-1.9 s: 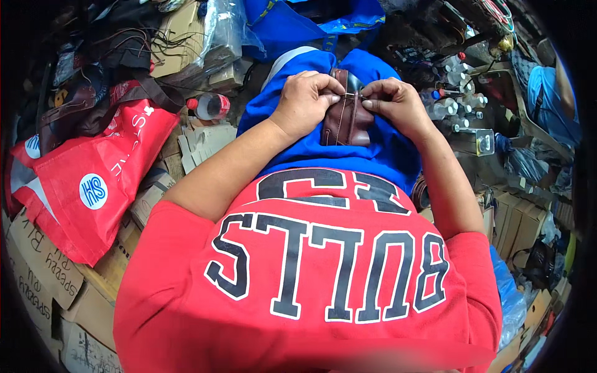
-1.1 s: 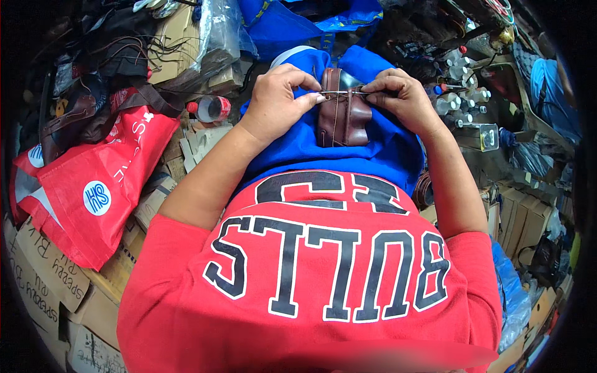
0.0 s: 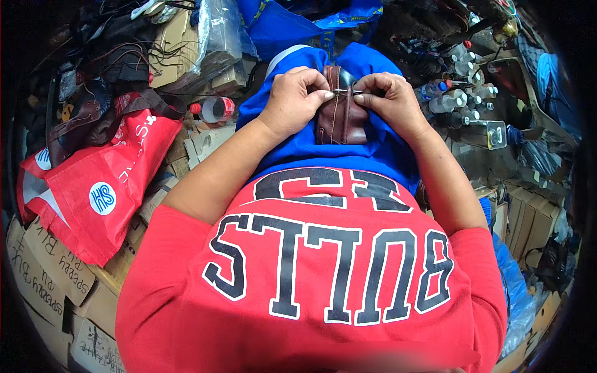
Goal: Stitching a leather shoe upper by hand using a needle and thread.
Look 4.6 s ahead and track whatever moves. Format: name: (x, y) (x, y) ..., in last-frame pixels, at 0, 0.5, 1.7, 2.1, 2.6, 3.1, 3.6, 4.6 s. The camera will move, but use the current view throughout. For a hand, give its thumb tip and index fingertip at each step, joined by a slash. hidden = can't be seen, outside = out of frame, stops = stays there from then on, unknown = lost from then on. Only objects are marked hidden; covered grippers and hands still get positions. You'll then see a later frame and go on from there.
steel sewing needle: (338, 90) (339, 91) hidden (393, 92) (449, 39) hidden hidden hidden
steel sewing needle: (354, 91) (348, 91) hidden (307, 94) hidden hidden hidden (316, 57)
dark stitching thread: (333, 117) (333, 118) (332, 127) (366, 93) (363, 75) (344, 88) (348, 90) (317, 79)
left hand: (327, 94)/(322, 92) (331, 92)/(328, 87) (324, 92)/(331, 89) (282, 96)/(291, 94) (279, 23)/(291, 30) (296, 89)/(276, 86) (268, 82)/(264, 78) (306, 49)/(306, 39)
right hand: (357, 99)/(358, 91) (353, 97)/(355, 93) (363, 92)/(359, 88) (417, 99)/(408, 93) (482, 29)/(464, 25) (399, 100)/(423, 107) (412, 96)/(417, 105) (331, 90)/(334, 81)

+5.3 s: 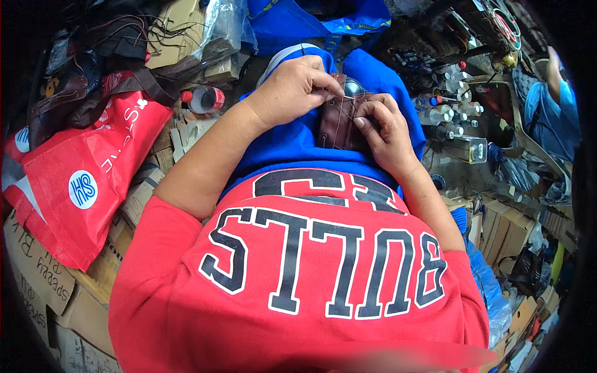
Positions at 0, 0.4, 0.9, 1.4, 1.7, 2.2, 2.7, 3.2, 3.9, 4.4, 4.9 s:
brown leather shoe upper: (343, 117) (344, 124) (346, 144) (324, 83) (345, 120) (338, 112) (336, 116) (342, 120) (338, 117) (334, 122) (334, 122)
steel sewing needle: (348, 97) hidden hidden hidden hidden hidden (330, 88) hidden hidden hidden hidden
dark stitching thread: (340, 119) (340, 122) hidden hidden hidden (330, 99) (328, 104) (332, 119) (328, 98) (318, 89) (337, 103)
left hand: (328, 96)/(341, 94) (338, 95)/(346, 95) (365, 131)/(369, 128) (370, 139)/(367, 136) (337, 116)/(351, 106) (319, 73)/(327, 68) (319, 81)/(328, 82) (336, 103)/(337, 84) (311, 101)/(309, 94) (280, 81)/(270, 80) (172, 38)/(269, 42)
right hand: (358, 121)/(362, 116) (357, 121)/(361, 114) (405, 102)/(402, 92) (355, 109)/(358, 90) (352, 107)/(358, 89) (366, 113)/(381, 99) (360, 123)/(362, 103) (371, 120)/(376, 117) (369, 119)/(369, 111) (405, 150)/(404, 150) (483, 100)/(469, 90)

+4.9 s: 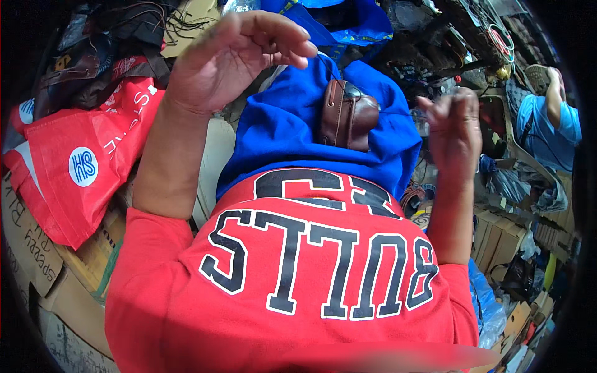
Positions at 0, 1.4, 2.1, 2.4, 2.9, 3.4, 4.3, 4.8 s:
steel sewing needle: hidden (333, 89) (344, 98) (344, 97) (342, 99) (342, 96) (344, 97) hidden
dark stitching thread: (349, 97) (342, 104) (338, 117) stops
left hand: (215, 17)/(296, 36) (318, 83)/(335, 78) (324, 90)/(331, 91) (323, 88)/(331, 90) (322, 92)/(331, 91) (326, 89)/(331, 91) (326, 93)/(333, 93) (334, 92)/(339, 93)
right hand: (475, 103)/(463, 94) (429, 121)/(436, 109) (377, 128)/(376, 116) (375, 127)/(375, 116) (376, 126)/(374, 115) (372, 126)/(370, 112) (368, 121)/(368, 111) (367, 122)/(366, 108)

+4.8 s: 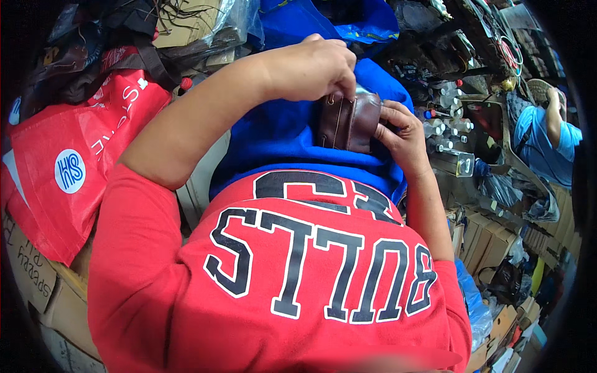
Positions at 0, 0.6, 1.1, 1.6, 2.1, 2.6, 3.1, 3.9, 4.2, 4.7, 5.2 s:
brown leather shoe upper: (350, 119) (360, 117) (366, 125) (364, 121) (350, 116) (358, 119) (352, 131) (354, 123) stops
dark stitching thread: (339, 119) hidden hidden hidden (373, 127) (395, 116) (420, 120) (400, 106) (423, 93) (385, 102) (275, 43)
left hand: (339, 94)/(344, 95) (354, 129)/(366, 85) (356, 148)/(366, 100) (358, 142)/(364, 96) (344, 127)/(348, 83) (355, 133)/(357, 93) (401, 118)/(387, 100) (461, 117)/(443, 113) (432, 117)/(427, 114) (403, 16)/(403, 36) outside
right hand: (369, 126)/(370, 111) (379, 124)/(379, 117) (382, 133)/(381, 130) (375, 133)/(373, 126) (420, 153)/(416, 149) (479, 130)/(467, 138) (468, 148)/(465, 124) (471, 142)/(460, 125) (452, 121)/(452, 115) (446, 145)/(439, 137) (374, 118)/(361, 138)

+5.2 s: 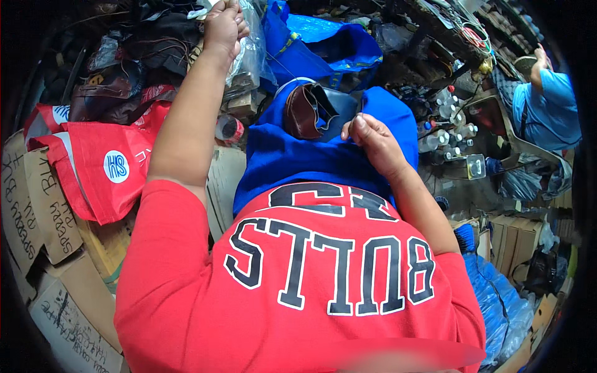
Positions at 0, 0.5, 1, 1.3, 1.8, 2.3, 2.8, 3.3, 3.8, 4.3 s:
brown leather shoe upper: (315, 112) (315, 112) (315, 112) (315, 112) (315, 112) (315, 112) (315, 112) (315, 112) (339, 96) (339, 105)
dark stitching thread: (280, 82) (351, 101) (376, 104) (385, 88) (362, 75) (339, 138) (371, 130) stops
left hand: outside/(231, 6) outside/(251, 5) (387, 62)/(391, 79) (379, 86)/(380, 94) (311, 21)/(324, 35) (248, 9)/(251, 18) (290, 19)/(300, 36) (362, 52)/(366, 46) (325, 83)/(321, 82) (332, 66)/(329, 72)
right hand: (358, 121)/(353, 141) (379, 83)/(363, 78) (398, 90)/(389, 90) (404, 86)/(401, 77) (422, 78)/(413, 91) (375, 142)/(370, 163) (443, 143)/(429, 146) (439, 76)/(439, 78) (428, 68)/(431, 68) (438, 75)/(437, 82)

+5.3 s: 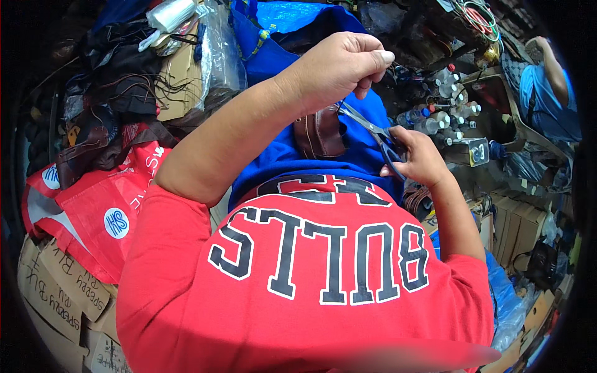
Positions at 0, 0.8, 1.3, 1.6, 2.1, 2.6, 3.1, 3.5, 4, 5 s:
brown leather shoe upper: (320, 133) (320, 133) (320, 133) (320, 133) (320, 133) (320, 133) (320, 106) (325, 99) (388, 100) (421, 211)
dark-handled scissors: (377, 134) (372, 126) (381, 113) (392, 115) (402, 101) (425, 82) hidden hidden hidden hidden
right hand: (383, 174)/(391, 135) (381, 161)/(385, 121) (393, 143)/(398, 116) (391, 139)/(401, 119) (400, 125)/(406, 113) (424, 91)/(423, 90) (428, 58)/(441, 66) (421, 45)/(430, 45) (392, 134)/(378, 69) (408, 222)/(414, 218)

